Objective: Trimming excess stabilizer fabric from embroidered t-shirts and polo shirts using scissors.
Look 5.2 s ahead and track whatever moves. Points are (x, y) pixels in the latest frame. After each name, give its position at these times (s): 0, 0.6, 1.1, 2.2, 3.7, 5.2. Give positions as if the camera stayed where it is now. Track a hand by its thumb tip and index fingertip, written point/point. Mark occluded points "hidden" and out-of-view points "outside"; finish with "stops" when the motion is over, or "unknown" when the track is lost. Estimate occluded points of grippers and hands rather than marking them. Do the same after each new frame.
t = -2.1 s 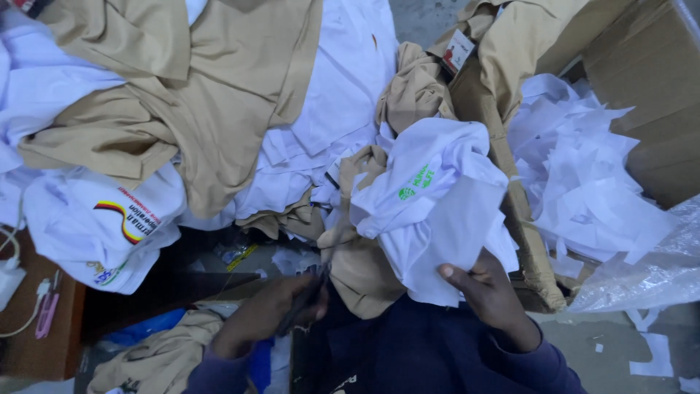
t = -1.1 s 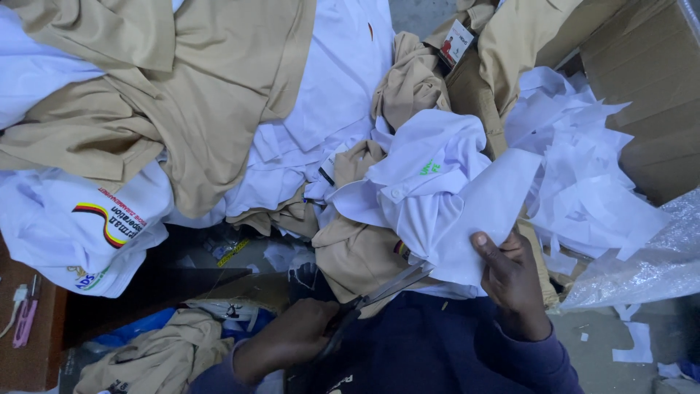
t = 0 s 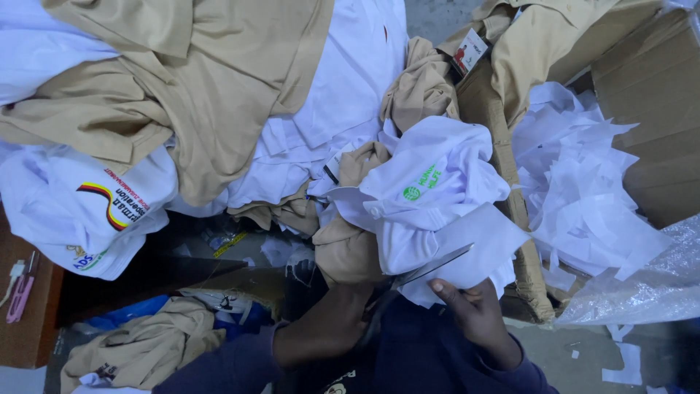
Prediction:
black-handled scissors: (398, 282) (381, 276) (375, 304) (334, 305) (392, 301) (378, 206)
white polo shirt with green logo: (429, 186) (431, 193) (464, 202) (451, 203) stops
large white stabilizer sheet: (470, 254) (430, 279) (454, 283) (401, 275) (402, 296) hidden
left hand: (389, 314)/(399, 288) (345, 309)/(349, 282) (341, 326)/(359, 304) (294, 327)/(289, 334) (372, 321)/(378, 314) (402, 242)/(390, 231)
right hand: (435, 282)/(427, 278) (457, 301)/(450, 301) (498, 295)/(502, 297) (438, 298)/(452, 302) (431, 311)/(438, 315) (450, 284)/(464, 220)

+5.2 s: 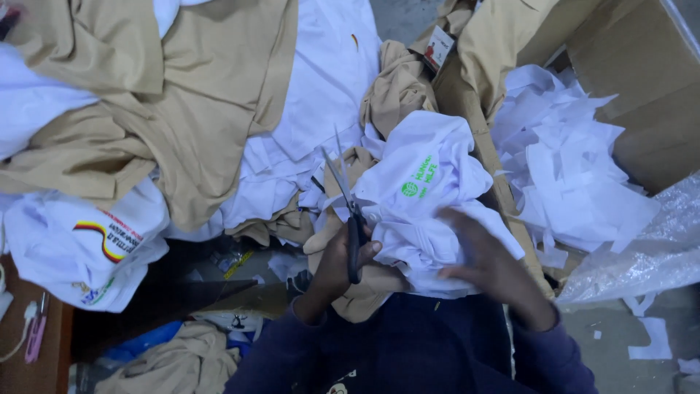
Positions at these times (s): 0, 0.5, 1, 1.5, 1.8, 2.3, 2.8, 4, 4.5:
black-handled scissors: (353, 208) (356, 169) (319, 218) (178, 225) (360, 248) (355, 234) (377, 251) (330, 204) (391, 238)
white polo shirt with green logo: (427, 197) (431, 205) (434, 207) (367, 224) (371, 220) (357, 213) (363, 208) (355, 211) (346, 206)
left hand: (379, 240)/(369, 231) (395, 196)/(394, 193) (388, 268)/(371, 206) (230, 229)/(209, 232) (386, 298)/(377, 289) (404, 268)/(372, 243) (394, 305)/(401, 276) (359, 246)/(356, 234) (432, 281)/(396, 261)
right hand: (429, 275)/(439, 212) (446, 247)/(448, 218) (477, 215)/(512, 206) (465, 239)/(469, 226) (460, 234)/(450, 239) (409, 264)/(384, 259) (415, 263)/(407, 251) (383, 288)/(381, 271) (429, 232)/(421, 234)

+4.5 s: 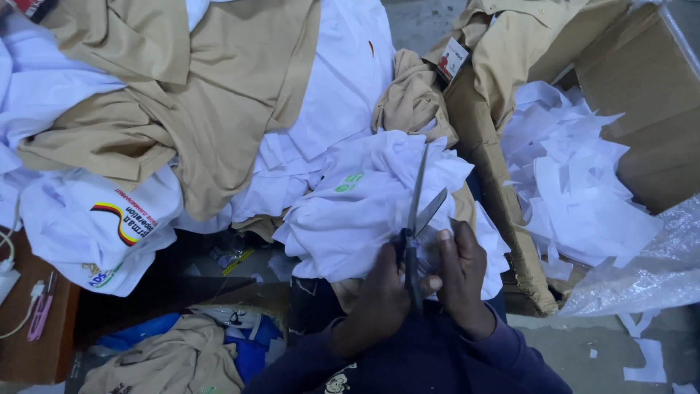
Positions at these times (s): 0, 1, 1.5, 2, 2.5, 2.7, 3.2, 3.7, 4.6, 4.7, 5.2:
black-handled scissors: (409, 236) (370, 198) (391, 203) (368, 186) (404, 233) (385, 185) (381, 259) (376, 276) (381, 258) (378, 258) (362, 251)
white polo shirt with green logo: (366, 202) (374, 203) (376, 205) (380, 206) (372, 207) (356, 186) (354, 190) (340, 196) (344, 199) (344, 198) (350, 194)
square white stabilizer sheet: hidden (424, 222) (426, 235) (439, 230) (469, 207) (461, 218) (438, 178) (426, 198) (430, 211) (430, 218) (410, 236)
left hand: (450, 279)/(411, 260) (381, 218)/(375, 214) (409, 236)/(402, 222) (393, 222)/(375, 209) (428, 274)/(424, 255) (427, 219)/(420, 202) (382, 293)/(379, 295) (378, 322)/(381, 308) (384, 300)/(379, 278) (383, 296)/(377, 268) (360, 293)/(364, 266)
right hand: (447, 232)/(439, 235) (466, 237)/(478, 239) (433, 255)/(437, 246) (458, 225)/(450, 245) (525, 222)/(482, 193) (497, 243)/(475, 228) (474, 204)/(451, 182) (436, 233)/(424, 218) (427, 252)/(427, 223) (424, 256)/(423, 227) (411, 248)/(423, 275)

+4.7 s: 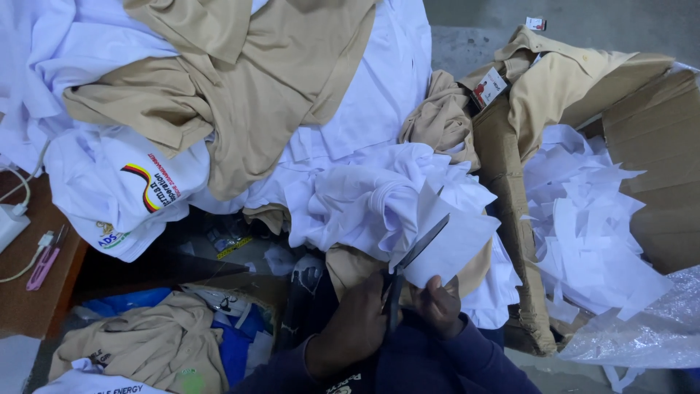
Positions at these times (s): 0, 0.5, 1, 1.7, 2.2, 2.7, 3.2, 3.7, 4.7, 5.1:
black-handled scissors: (398, 269) (385, 259) (379, 281) (384, 296) (393, 293) (398, 287) (398, 289) (406, 233) (429, 250) (432, 240)
white polo shirt with green logo: (366, 204) (375, 202) (375, 208) (389, 211) (392, 208) (396, 208) (400, 207) (396, 206) (400, 207) (403, 211)
square white stabilizer sheet: (450, 239) (429, 253) (456, 262) (461, 273) (454, 276) (451, 282) (440, 293) (446, 275) (434, 290) (446, 292)
left hand: (398, 308)/(396, 279) (378, 301)/(384, 275) (336, 295)/(339, 291) (375, 322)/(381, 303) (385, 318)/(377, 304) (397, 313)/(388, 288) (368, 324)/(374, 301) (405, 269)/(388, 251) (417, 285)/(412, 278) (437, 287)/(436, 277)
right hand: (438, 275)/(441, 246) (428, 265)/(436, 294) (490, 234)/(434, 238) (449, 277)/(442, 256) (440, 287)/(440, 260) (446, 287)/(461, 305) (453, 291)/(418, 286) (482, 244)/(440, 282) (432, 280)/(434, 305) (442, 272)/(430, 275)

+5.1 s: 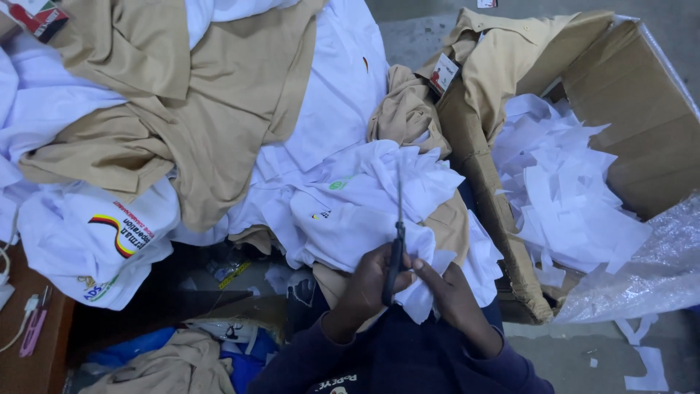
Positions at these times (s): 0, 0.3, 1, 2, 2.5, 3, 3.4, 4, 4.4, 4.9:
black-handled scissors: (399, 231) (360, 210) (357, 198) (374, 304) (379, 308) (385, 300) (408, 274) (382, 219) (379, 239) (356, 226)
square white stabilizer sheet: (422, 279) (435, 266) (428, 273) (434, 268) (428, 286) (414, 293) (423, 286) hidden hidden hidden
left hand: (412, 276)/(408, 266) (401, 250)/(394, 248) (399, 240)/(392, 237) (371, 328)/(371, 323) (371, 338)/(367, 326) (376, 329)/(377, 314) (384, 309)/(381, 301) (392, 256)/(373, 241) (391, 282)/(385, 282) (386, 260)/(376, 249)
right hand: (416, 260)/(407, 266) (427, 262)/(417, 251) (417, 290)/(421, 302) (416, 276)/(405, 276) (410, 304)/(395, 293) (395, 313)/(393, 315) (403, 302)/(394, 278) (535, 189)/(586, 174) (428, 249)/(415, 243) (405, 249)/(431, 214)

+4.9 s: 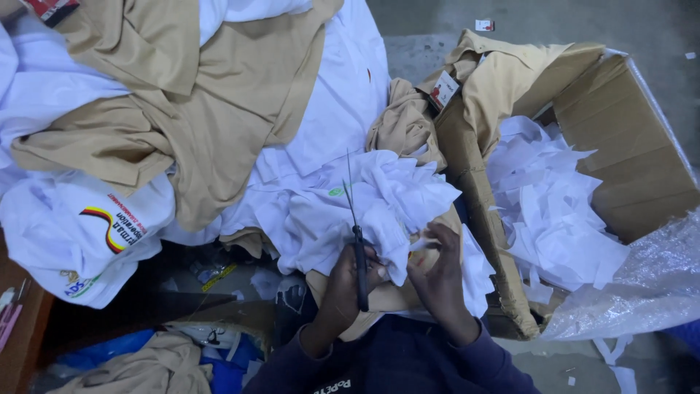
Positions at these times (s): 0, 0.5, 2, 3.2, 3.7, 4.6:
black-handled scissors: (357, 233) (345, 229) (371, 300) (383, 280) (349, 245) (372, 272)
white polo shirt with green logo: (366, 213) (363, 215) (367, 214) (357, 215) (354, 213) (366, 235)
small white stabilizer scrap: hidden (409, 276) (420, 239) (409, 271) (475, 243) hidden
left hand: (385, 269)/(374, 257) (363, 255)/(354, 244) (364, 340)/(360, 338) (382, 300)/(374, 291) (356, 281)/(354, 277) (372, 310)/(362, 297)
right hand: (404, 259)/(431, 226) (407, 277)/(414, 280) (428, 226)/(429, 233) (414, 261)/(422, 267) (485, 225)/(489, 233) (436, 274)/(423, 257)

